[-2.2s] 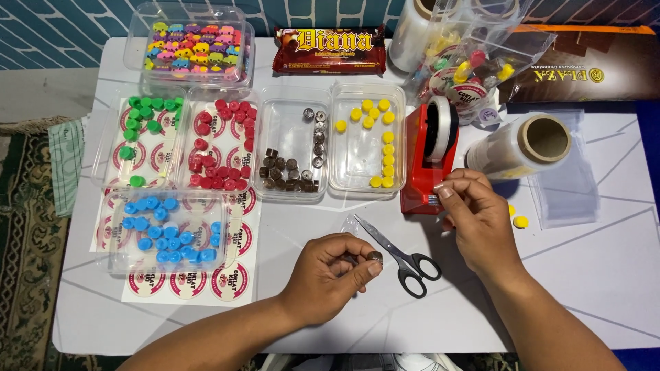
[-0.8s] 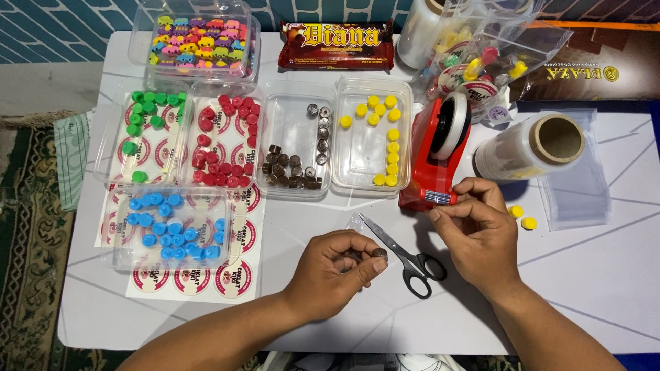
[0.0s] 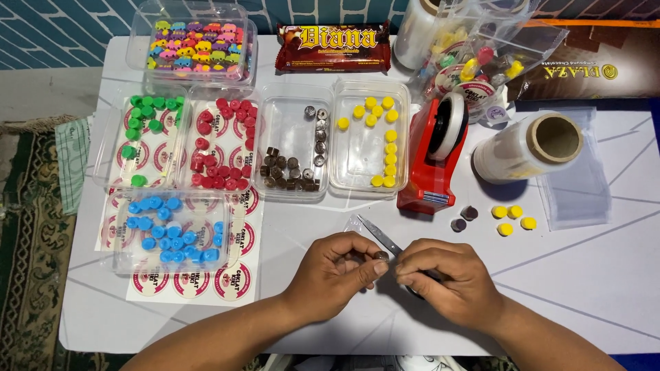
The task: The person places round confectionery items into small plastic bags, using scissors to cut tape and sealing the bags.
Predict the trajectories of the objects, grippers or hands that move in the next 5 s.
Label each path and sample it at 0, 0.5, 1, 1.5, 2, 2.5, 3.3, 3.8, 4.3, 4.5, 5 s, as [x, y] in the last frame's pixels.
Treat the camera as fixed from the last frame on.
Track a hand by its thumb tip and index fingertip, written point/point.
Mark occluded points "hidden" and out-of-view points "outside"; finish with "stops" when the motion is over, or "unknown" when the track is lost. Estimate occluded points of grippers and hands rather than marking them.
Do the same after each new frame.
round brown chocolate in clear wrap: [381, 257] [385, 262] [387, 266] [387, 269] [390, 272] [389, 276] [381, 264] [384, 268] [389, 270] stops
left hand: [384, 267]/[380, 262] [386, 273]/[377, 271] [387, 277]/[381, 273] [391, 283]/[380, 281] [392, 286]/[387, 280] [393, 285]/[382, 279] [381, 259]/[381, 269] [384, 259]/[378, 280] [384, 266]/[387, 275] [384, 268]/[388, 276] [388, 278]/[390, 279]
right hand: [402, 276]/[398, 273] [395, 278]/[395, 255] [394, 278]/[388, 264] [392, 279]/[388, 268] [392, 280]/[389, 271] [388, 280]/[389, 268] [384, 274]/[386, 259] [385, 278]/[392, 253] [392, 274]/[387, 255] [392, 276]/[389, 253] [390, 279]/[386, 257]

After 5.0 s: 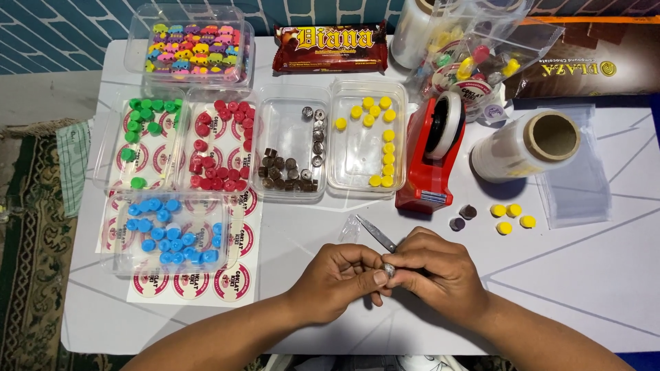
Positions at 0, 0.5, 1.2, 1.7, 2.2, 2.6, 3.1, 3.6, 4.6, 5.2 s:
crumpled clear plastic scrap: hidden hidden [357, 282] [357, 283] hidden hidden hidden [353, 281] [351, 296] [351, 296]
left hand: [386, 277]/[389, 278] [382, 270]/[387, 271] [386, 278]/[386, 277] [387, 279]/[383, 278] [390, 288]/[390, 279] [388, 290]/[391, 282] [388, 286]/[387, 276] [389, 284]/[381, 281] [384, 272]/[388, 281] [385, 277]/[391, 254]
right hand: [388, 279]/[384, 257] [395, 267]/[385, 246] [399, 262]/[382, 259] [395, 269]/[385, 263] [394, 270]/[395, 267] [391, 274]/[394, 269] [399, 278]/[394, 260] [401, 281]/[383, 262] [391, 276]/[384, 256] [390, 287]/[396, 264]

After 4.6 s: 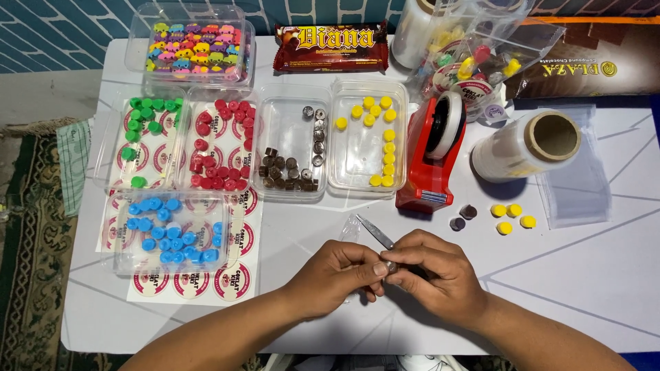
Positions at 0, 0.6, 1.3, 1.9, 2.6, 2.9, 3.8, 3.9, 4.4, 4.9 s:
round brown chocolate in clear wrap: [390, 267] [393, 267] [391, 281] [388, 267] [389, 265] [390, 270] [388, 269] [390, 267] [437, 250] [489, 227]
left hand: [384, 270]/[388, 280] [385, 276]/[391, 253] [384, 289]/[389, 274] [381, 273]/[381, 266] [381, 271]/[389, 258] [385, 277]/[393, 264] [376, 258]/[396, 275] [378, 262]/[399, 266] [340, 227]/[354, 233] [344, 229]/[337, 236]
right hand: [391, 275]/[384, 254] [390, 285]/[396, 263] [389, 295]/[400, 279] [388, 282]/[390, 259] [389, 276]/[392, 244] [390, 281]/[391, 260] [394, 275]/[386, 251] [395, 274]/[386, 248] [431, 262]/[432, 238] [491, 238]/[489, 223]

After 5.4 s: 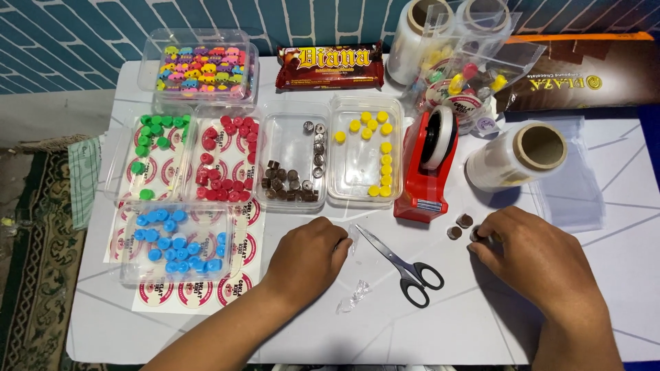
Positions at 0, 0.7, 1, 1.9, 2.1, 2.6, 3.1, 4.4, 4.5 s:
small piece of clear wrapping film: [353, 238] [380, 272] [381, 276] [382, 276] [384, 275] [384, 275] [379, 277] [385, 276] [385, 271]
left hand: [347, 243]/[340, 246] [377, 270]/[371, 272] [376, 271]/[375, 272] [379, 269]/[383, 268] [380, 268]/[383, 269] [379, 266]/[387, 260] [393, 297]/[384, 266] [373, 266]/[375, 273] [368, 259]/[367, 266]
right hand: [478, 247]/[487, 241] [387, 274]/[388, 268] [390, 269]/[386, 275] [389, 278]/[394, 285] [392, 277]/[398, 286] [396, 275]/[401, 284] [388, 283]/[392, 292] [396, 272]/[399, 281] [401, 268]/[404, 277]

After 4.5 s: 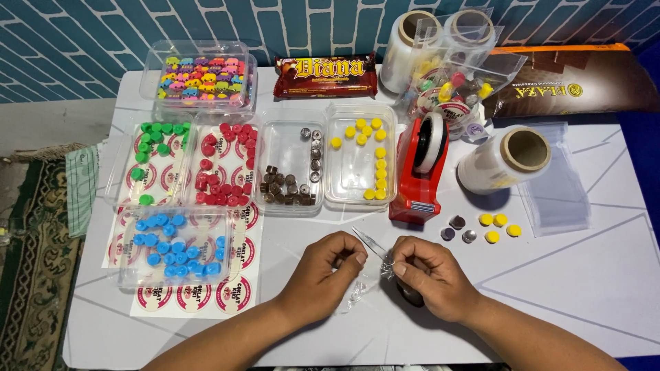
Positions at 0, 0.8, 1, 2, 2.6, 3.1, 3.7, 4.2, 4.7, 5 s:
round brown chocolate: [315, 176] [315, 176] [315, 176] [315, 176] [315, 176] [315, 176] [315, 176] [331, 197] [350, 219] [362, 234]
left hand: [363, 256]/[362, 264] [361, 257]/[362, 269] [370, 261]/[364, 269] [365, 254]/[367, 258] [369, 261]/[372, 255] [375, 265]/[380, 261] [371, 262]/[374, 256] [313, 181]/[301, 177] [306, 175]/[304, 174] [369, 239]/[363, 232]
right hand: [396, 265]/[399, 273] [384, 271]/[375, 266] [384, 265]/[379, 267] [395, 254]/[387, 248] [394, 258]/[390, 245] [387, 273]/[381, 238] [385, 265]/[379, 266] [385, 265]/[380, 266] [390, 269]/[386, 271] [399, 269]/[393, 265]

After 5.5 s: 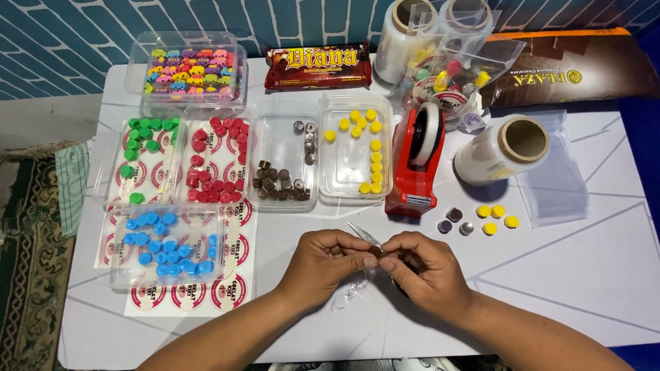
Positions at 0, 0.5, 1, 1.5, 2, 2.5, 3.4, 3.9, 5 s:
round brown chocolate: [375, 253] [375, 253] [375, 253] [375, 253] [371, 261] [373, 264] [383, 273] [382, 273] [376, 256]
small piece of clear wrapping film: [374, 259] [381, 263] [378, 261] [375, 255] [372, 256] [374, 260] [381, 271] [382, 271] [375, 257]
left hand: [373, 263]/[372, 249] [377, 281]/[380, 250] [372, 263]/[376, 251] [366, 252]/[369, 247] [363, 248]/[367, 247] [366, 253]/[369, 254] [376, 272]/[374, 269] [375, 268]/[371, 264] [372, 260]/[369, 242]

